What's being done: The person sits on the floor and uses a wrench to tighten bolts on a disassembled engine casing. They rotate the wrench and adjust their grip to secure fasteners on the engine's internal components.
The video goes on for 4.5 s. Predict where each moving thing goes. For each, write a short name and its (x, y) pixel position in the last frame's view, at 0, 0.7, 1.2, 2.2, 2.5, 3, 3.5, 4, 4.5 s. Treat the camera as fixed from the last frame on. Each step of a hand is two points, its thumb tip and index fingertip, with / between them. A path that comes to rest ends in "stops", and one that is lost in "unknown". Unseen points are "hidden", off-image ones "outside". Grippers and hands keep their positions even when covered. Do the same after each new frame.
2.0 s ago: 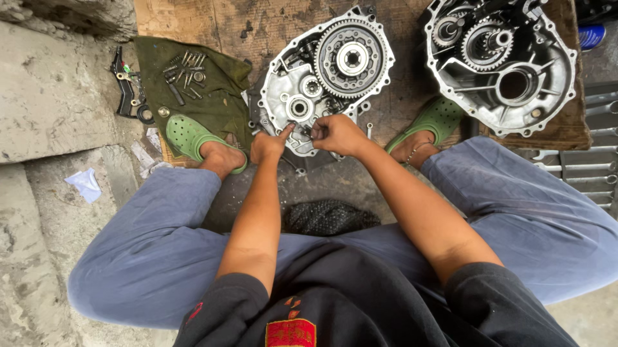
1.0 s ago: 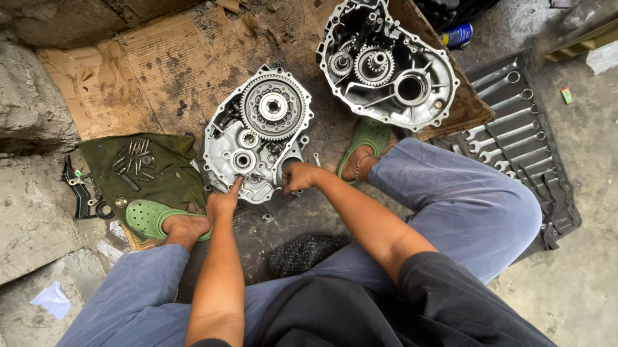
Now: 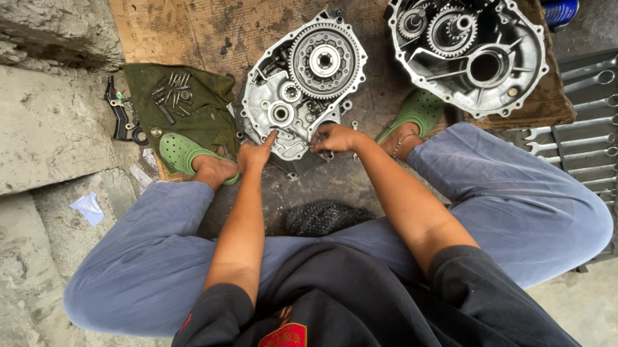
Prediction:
left hand: (277, 133)/(255, 147) (276, 134)/(256, 148) (277, 134)/(257, 148) (277, 134)/(257, 146) (279, 133)/(258, 148) (279, 133)/(259, 143) (278, 134)/(257, 147) (275, 133)/(254, 143) (258, 128)/(252, 136)
right hand: (313, 151)/(314, 146) (310, 149)/(312, 147) (314, 132)/(322, 132) (308, 129)/(313, 133) (306, 137)/(312, 138) (304, 140)/(314, 141) (300, 139)/(310, 140) (302, 132)/(310, 137) (305, 132)/(313, 136)

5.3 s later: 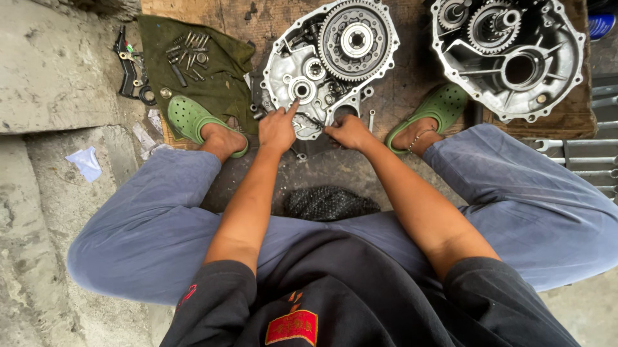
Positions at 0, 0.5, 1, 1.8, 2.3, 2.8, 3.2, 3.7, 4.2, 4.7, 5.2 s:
small metal lever bracket: (310, 120) (311, 124) (310, 123) (309, 122) (309, 122) (309, 121) (307, 124) (302, 130) (298, 134) (303, 128) (304, 132)
left hand: (289, 124)/(297, 99) (278, 130)/(292, 106) (280, 130)/(293, 105) (283, 133)/(289, 104) (286, 134)/(294, 104) (284, 133)/(293, 103) (286, 124)/(270, 104) (279, 120)/(259, 122) (272, 131)/(248, 138) (278, 126)/(255, 136) (281, 131)/(257, 140)
right hand: (325, 129)/(332, 136) (326, 133)/(334, 141) (324, 132)/(330, 139) (322, 131)/(331, 139) (322, 131)/(328, 138) (321, 131)/(329, 138) (317, 136)/(323, 141) (303, 147)/(312, 150) (300, 150)/(308, 158) (309, 141)/(318, 150) (309, 146)/(317, 152)

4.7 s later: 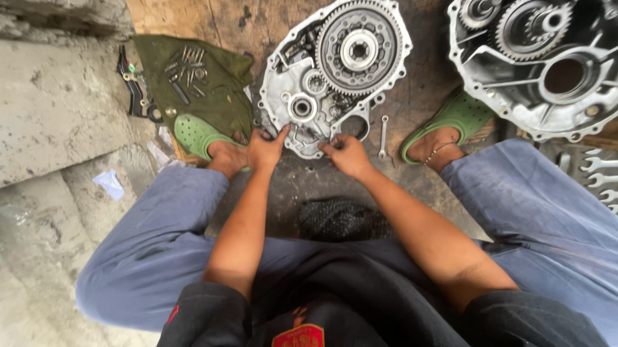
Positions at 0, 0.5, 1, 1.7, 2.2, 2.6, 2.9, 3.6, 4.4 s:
small metal lever bracket: (314, 131) (315, 135) (309, 140) (309, 138) (311, 136) (321, 128) (325, 125) stops
left hand: (288, 129)/(267, 140) (291, 134)/(268, 144) (283, 138)/(265, 149) (284, 135)/(265, 147) (285, 132)/(265, 143) (294, 126)/(275, 137) (304, 120)/(284, 132) (308, 117)/(287, 126) (305, 115)/(286, 128)
right hand: (320, 146)/(331, 153) (321, 150)/(330, 156) (312, 158)/(324, 162) (312, 155)/(325, 161) (313, 154)/(325, 159) (332, 125)/(339, 124) (333, 134)/(337, 122) stops

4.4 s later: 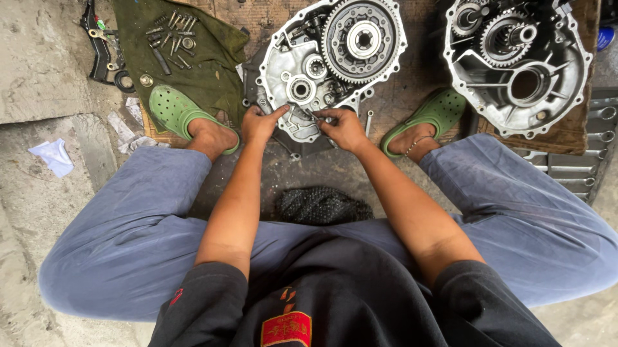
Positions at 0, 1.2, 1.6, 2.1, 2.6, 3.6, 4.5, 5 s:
small metal lever bracket: (307, 115) (306, 114) (303, 119) (299, 127) stops
left hand: (289, 105)/(267, 117) (285, 104)/(268, 113) (282, 109)/(266, 114) (272, 126)/(258, 135) (270, 133)/(259, 138) (270, 127)/(258, 136) (290, 138)/(280, 148) (278, 132)/(271, 133)
right hand: (318, 124)/(315, 115) (317, 124)/(313, 116) (315, 130)/(311, 121) (309, 143)/(306, 131) (308, 147)/(305, 136) (308, 145)/(305, 133) (303, 143)/(313, 135) (300, 139)/(299, 138)

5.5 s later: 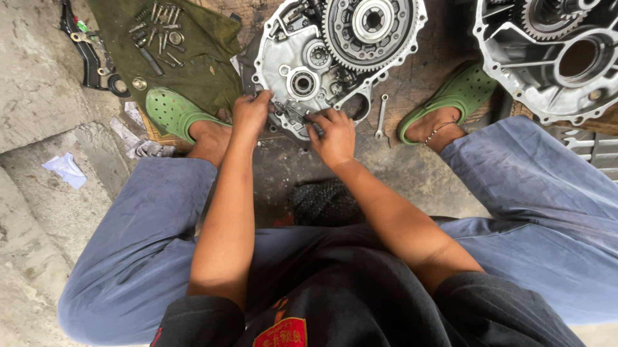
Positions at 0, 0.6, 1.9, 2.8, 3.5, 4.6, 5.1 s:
left hand: (270, 92)/(272, 103) (280, 95)/(262, 95) (293, 121)/(271, 93) (288, 107)/(261, 79) (294, 101)/(264, 73) (249, 96)/(252, 82) (246, 106)/(251, 99)
right hand: (308, 127)/(309, 118) (303, 126)/(303, 117) (309, 121)/(313, 108) (302, 110)/(305, 99) (311, 102)/(314, 82) (381, 67)/(377, 71) (361, 94)/(363, 84)

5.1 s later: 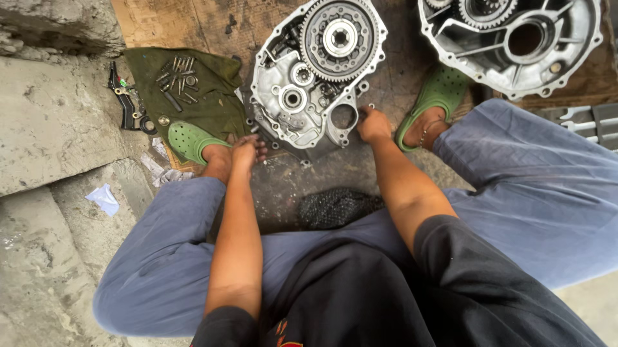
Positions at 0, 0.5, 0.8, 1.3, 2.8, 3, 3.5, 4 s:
left hand: (255, 137)/(260, 131) (260, 128)/(263, 127) (270, 119)/(271, 119) (296, 109)/(275, 95) (303, 110)/(279, 93) stops
right hand: (358, 115)/(359, 106) (371, 107)/(382, 106) (380, 83)/(387, 86) (330, 99)/(331, 94) (314, 112)/(314, 106) stops

